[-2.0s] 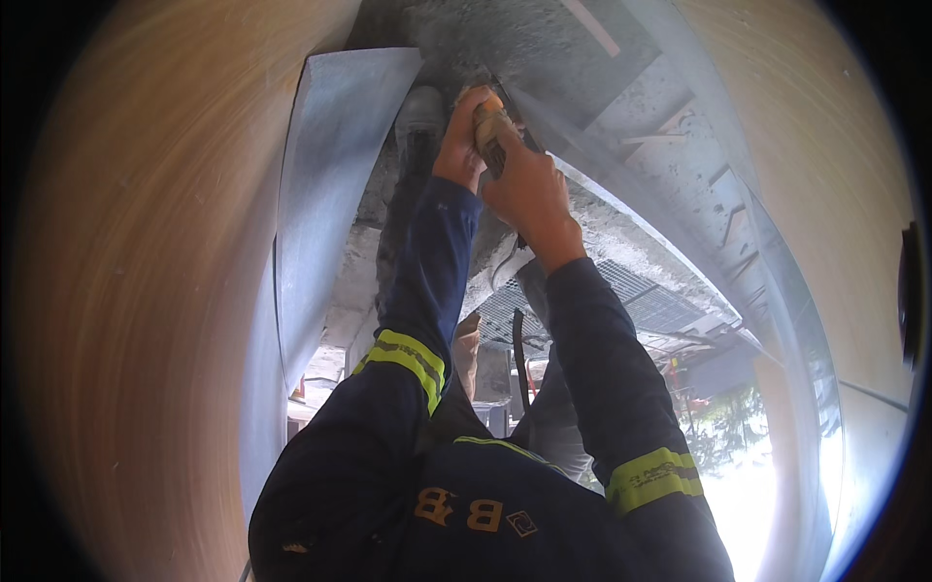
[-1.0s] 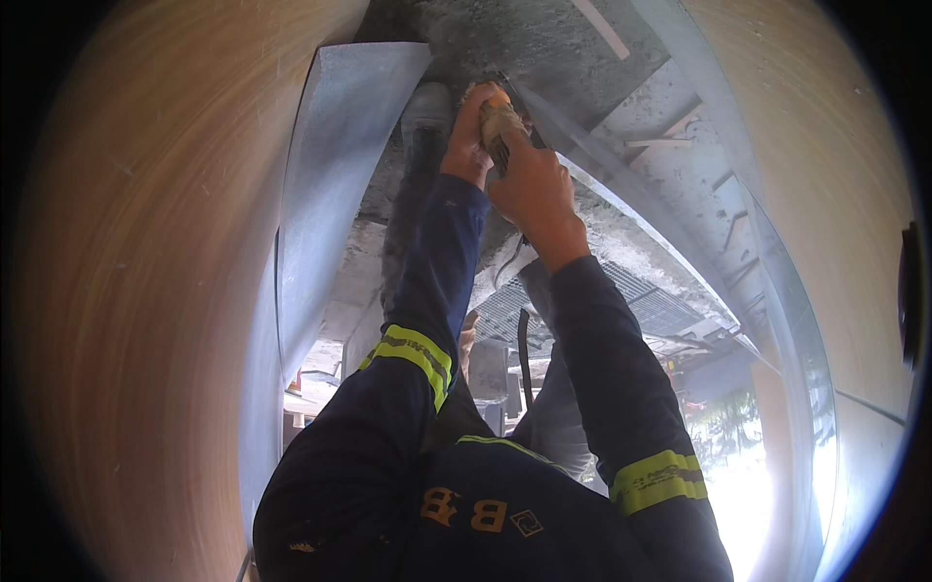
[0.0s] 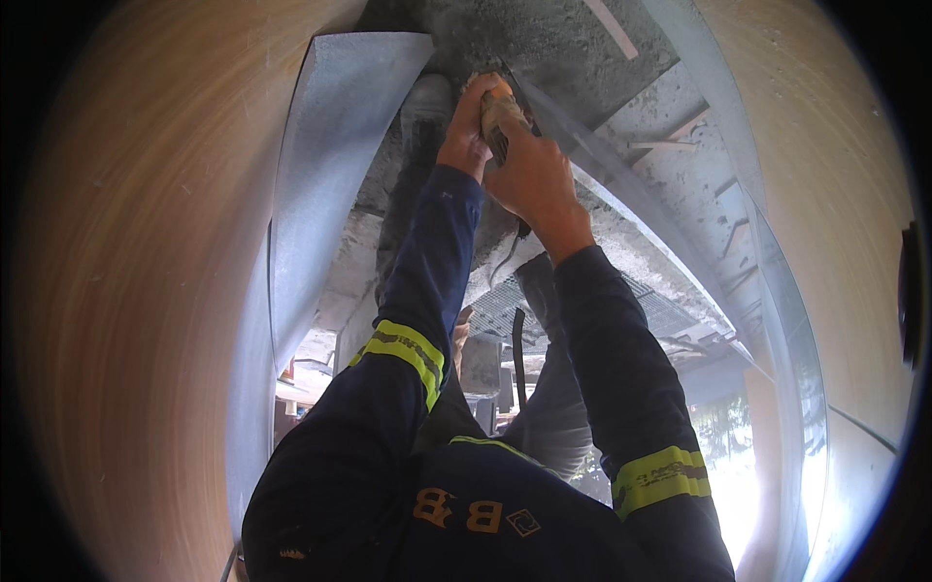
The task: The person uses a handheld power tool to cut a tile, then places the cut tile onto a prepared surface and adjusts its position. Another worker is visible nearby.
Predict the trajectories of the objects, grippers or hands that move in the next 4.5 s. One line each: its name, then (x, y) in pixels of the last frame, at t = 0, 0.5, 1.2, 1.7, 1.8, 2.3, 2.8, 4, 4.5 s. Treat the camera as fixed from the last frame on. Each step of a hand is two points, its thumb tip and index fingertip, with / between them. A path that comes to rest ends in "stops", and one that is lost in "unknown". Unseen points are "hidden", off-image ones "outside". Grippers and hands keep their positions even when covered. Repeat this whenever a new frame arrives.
right hand: (500, 162)/(505, 120) (502, 167)/(508, 123) (508, 177)/(512, 131) (509, 183)/(512, 138) (509, 183)/(512, 137) (505, 181)/(510, 134) (501, 175)/(509, 130) (508, 178)/(510, 129) (514, 189)/(516, 140)

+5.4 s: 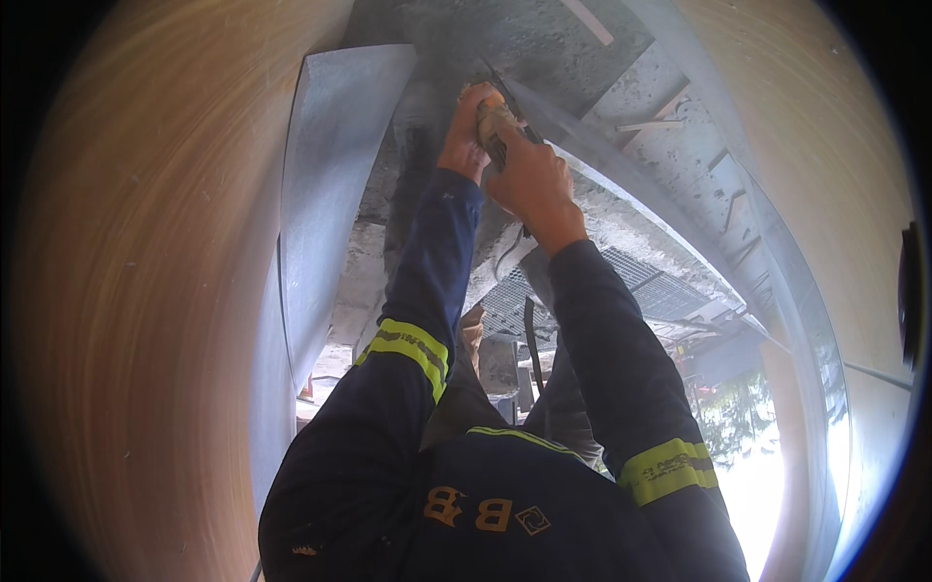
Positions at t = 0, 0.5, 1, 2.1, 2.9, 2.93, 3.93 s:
right hand: (500, 171)/(499, 125) (495, 164)/(500, 127) (504, 177)/(507, 128) (508, 182)/(509, 128) (513, 196)/(515, 139) (513, 197)/(515, 140) (515, 190)/(513, 132)

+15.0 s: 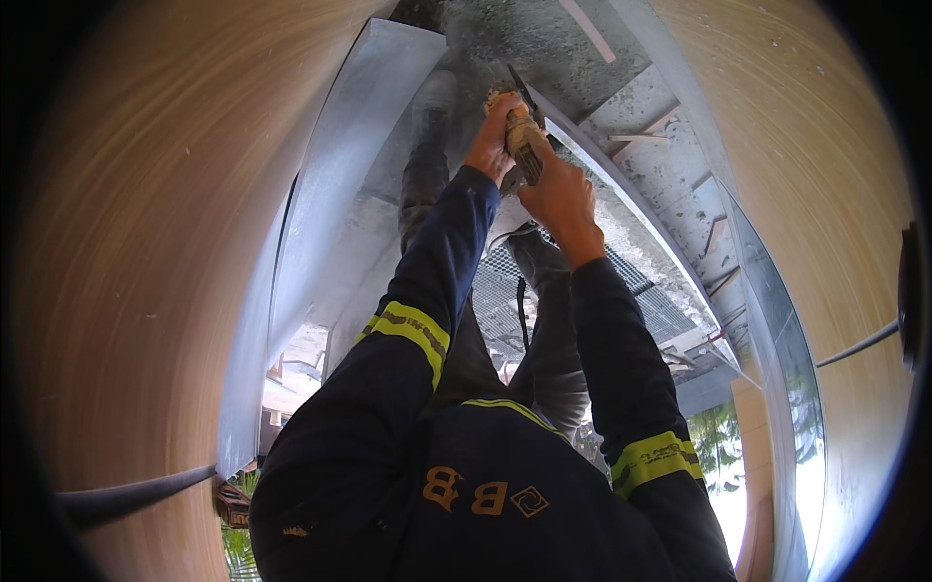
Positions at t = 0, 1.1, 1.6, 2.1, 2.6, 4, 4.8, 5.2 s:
right hand: (534, 190)/(534, 133) (541, 205)/(542, 140) (541, 203)/(543, 139) (541, 195)/(540, 135) (546, 207)/(544, 143) (543, 197)/(542, 137) (546, 212)/(547, 146) (545, 212)/(547, 148)

